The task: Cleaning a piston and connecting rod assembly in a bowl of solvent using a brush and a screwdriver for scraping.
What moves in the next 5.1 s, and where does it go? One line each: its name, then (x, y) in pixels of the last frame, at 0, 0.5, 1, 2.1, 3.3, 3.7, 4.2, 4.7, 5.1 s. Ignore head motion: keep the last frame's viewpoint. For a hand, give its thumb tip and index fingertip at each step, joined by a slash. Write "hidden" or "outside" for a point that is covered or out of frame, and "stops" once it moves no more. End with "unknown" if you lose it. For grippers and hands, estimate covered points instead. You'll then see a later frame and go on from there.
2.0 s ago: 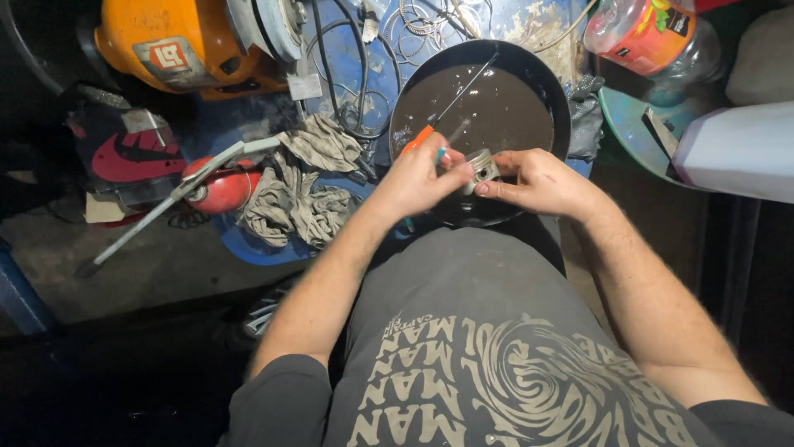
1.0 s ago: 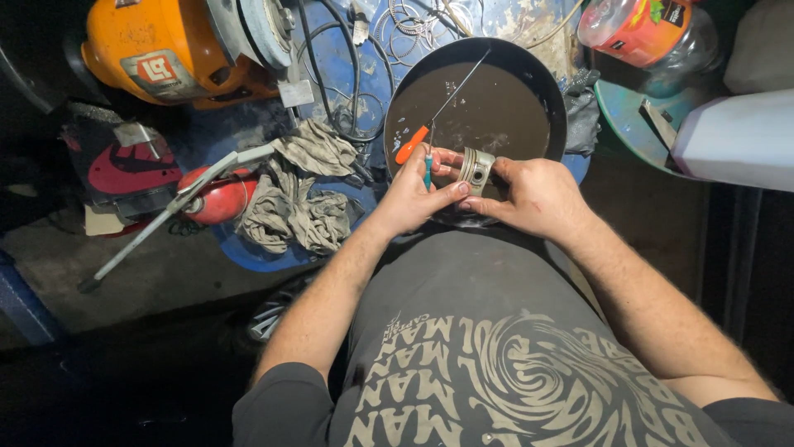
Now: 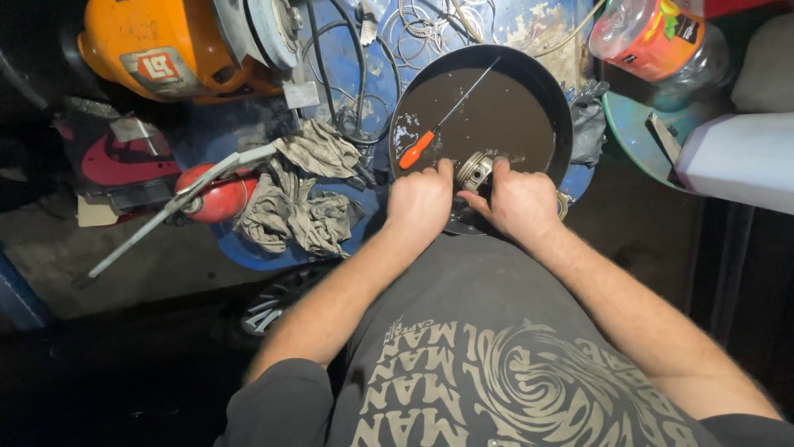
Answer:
small teal-handled screwdriver: hidden hidden (442, 141) hidden (418, 207) (440, 174) (453, 184) (453, 186) hidden
left hand: (435, 181)/(439, 176) (448, 196)/(448, 190) (435, 151)/(433, 142) (449, 118)/(457, 119) (423, 162)/(424, 151) (430, 192)/(436, 178) (447, 197)/(455, 176) (445, 195)/(450, 183) (448, 202)/(460, 178)
right hand: (464, 199)/(504, 178) (463, 205)/(499, 164) (466, 206)/(502, 164) (464, 205)/(503, 164) (464, 203)/(504, 165) (461, 201)/(503, 163) stops

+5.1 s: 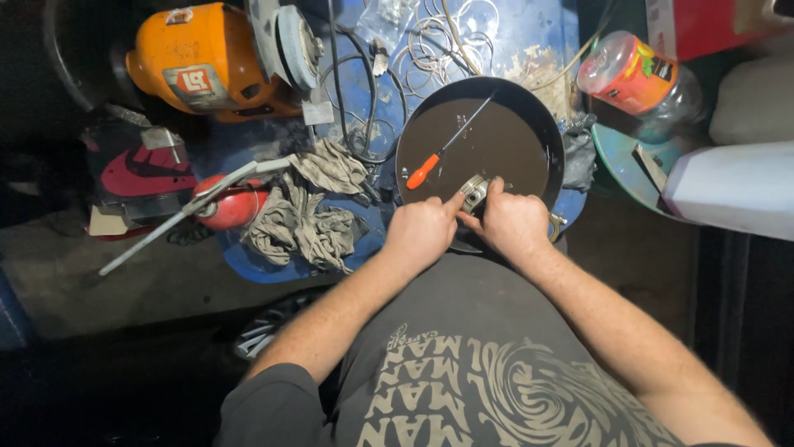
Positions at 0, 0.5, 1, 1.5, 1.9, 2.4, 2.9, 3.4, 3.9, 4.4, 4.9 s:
small teal-handled screwdriver: hidden hidden hidden hidden hidden hidden hidden (449, 183) (461, 182) (467, 195) hidden
left hand: (450, 217)/(461, 195) (456, 217)/(462, 196) (461, 220)/(465, 197) (459, 218)/(464, 199) (464, 216)/(467, 197) (462, 215)/(469, 189) (453, 221)/(465, 203) (433, 195)/(438, 188) (445, 194)/(450, 187) (455, 211)/(455, 208) (465, 215)/(461, 209)
right hand: (465, 223)/(502, 181) (492, 212)/(498, 176) (490, 217)/(495, 179) (491, 217)/(497, 177) (489, 215)/(496, 184) (490, 212)/(497, 183) (477, 224)/(502, 208) (483, 211)/(508, 181) (489, 209)/(509, 181) (490, 210)/(507, 177) (497, 205)/(505, 186)

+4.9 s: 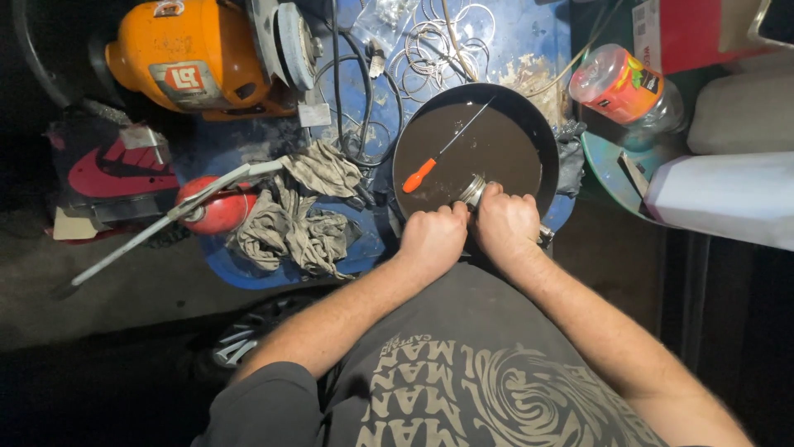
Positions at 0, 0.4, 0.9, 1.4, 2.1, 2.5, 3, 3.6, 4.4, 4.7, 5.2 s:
metal piston with connecting rod: (474, 191) (477, 191) (476, 196) (477, 191) (484, 196) (484, 196) (487, 197) (480, 203) (485, 209) stops
left hand: (459, 219)/(456, 213) (465, 219)/(459, 210) (465, 216)/(474, 183) (465, 206)/(472, 190) (448, 210)/(443, 207) (444, 210)/(446, 191) (462, 226)/(472, 204) (452, 222)/(464, 200) (452, 197)/(455, 188) (451, 197)/(456, 185) (446, 194)/(450, 181)
right hand: (489, 210)/(497, 191) (493, 206)/(500, 194) (487, 211)/(494, 189) (491, 209)/(496, 194) (492, 222)/(506, 187) (503, 218)/(507, 183) (488, 221)/(511, 188) (482, 222)/(503, 189) (491, 184)/(488, 165) (483, 180)/(484, 174) (501, 144)/(497, 151)

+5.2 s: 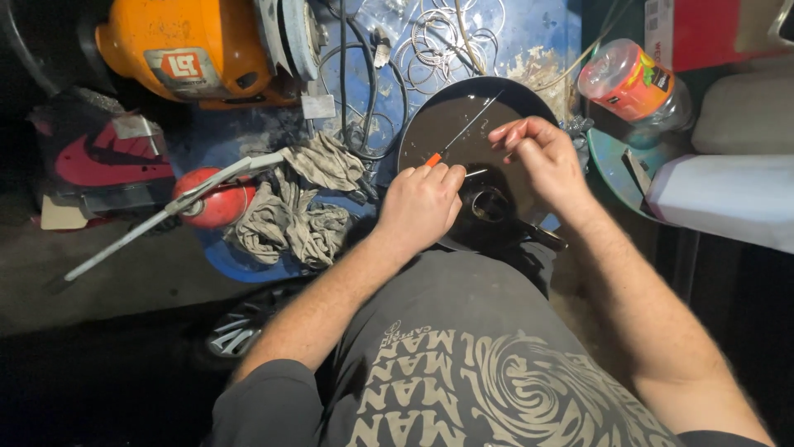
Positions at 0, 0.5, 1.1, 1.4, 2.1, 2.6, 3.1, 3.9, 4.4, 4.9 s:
small teal-handled screwdriver: (469, 175) (457, 178) (456, 186) (442, 195) (455, 200) (452, 200) (463, 171) (446, 211) (446, 211) hidden
left hand: (453, 191)/(457, 178) (437, 195)/(442, 183) (441, 201)/(442, 188) (466, 206)/(455, 174) (487, 236)/(496, 183) (481, 239)/(494, 186) (446, 196)/(454, 174) (387, 228)/(382, 232) (437, 188)/(427, 191) (457, 204)/(453, 190)
right hand: (512, 141)/(507, 148) (555, 57)/(567, 37) (471, 215)/(510, 205) (490, 219)/(502, 185) (493, 247)/(505, 186) (481, 244)/(502, 195) (477, 231)/(514, 209) (470, 216)/(514, 203) (475, 217)/(518, 205) (481, 224)/(519, 194)

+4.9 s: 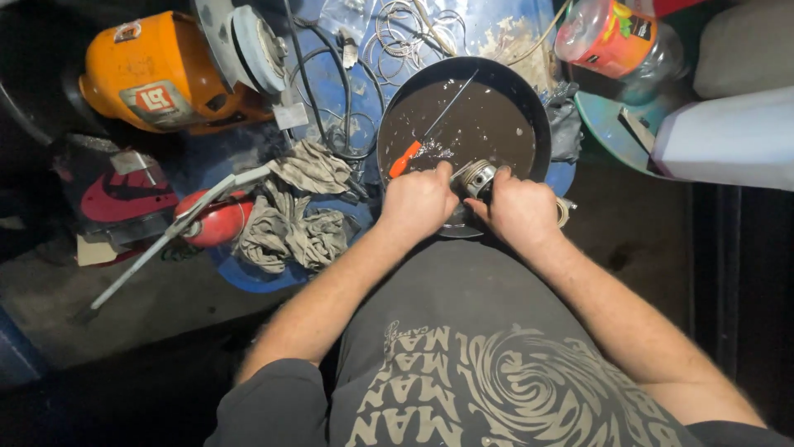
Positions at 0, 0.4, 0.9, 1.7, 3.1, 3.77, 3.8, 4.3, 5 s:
thin metal scraping tool: (455, 178) hidden hidden hidden (490, 157) (463, 188) (463, 188) (470, 192) (461, 194)
left hand: (445, 192)/(440, 178) (465, 197)/(459, 193) (464, 193)/(457, 193) (464, 185)/(450, 191) (487, 174)/(474, 183) (456, 198)/(452, 189) (455, 202)/(452, 190) (467, 198)/(462, 195) (452, 201)/(446, 203)

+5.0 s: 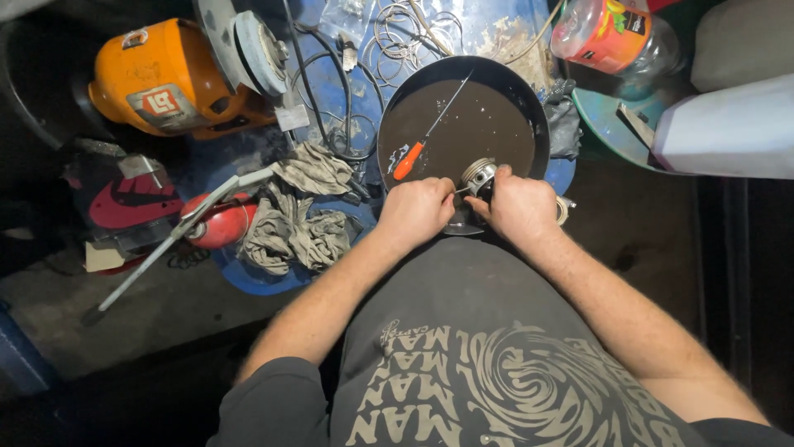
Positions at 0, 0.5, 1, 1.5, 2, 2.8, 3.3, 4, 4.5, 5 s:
metal piston with connecting rod: (479, 176) (479, 176) (480, 176) (481, 173) (482, 173) (482, 172) (481, 174) (475, 176) (507, 178) (495, 174)
left hand: (451, 197)/(446, 199) (451, 191)/(448, 192) (451, 189)/(448, 190) (454, 191)/(447, 191) (455, 189)/(451, 188) (455, 189)/(452, 187) (457, 185)/(451, 187) (453, 186)/(447, 188) (477, 193)/(473, 186) (468, 197)/(467, 192)
right hand: (473, 206)/(511, 174) (469, 205)/(510, 178) (470, 201)/(510, 177) (468, 194)/(513, 179) (469, 194)/(512, 182) (469, 193)/(513, 181) (468, 196)/(513, 182) (457, 198)/(505, 186) (490, 196)/(533, 185) (483, 194)/(526, 181)

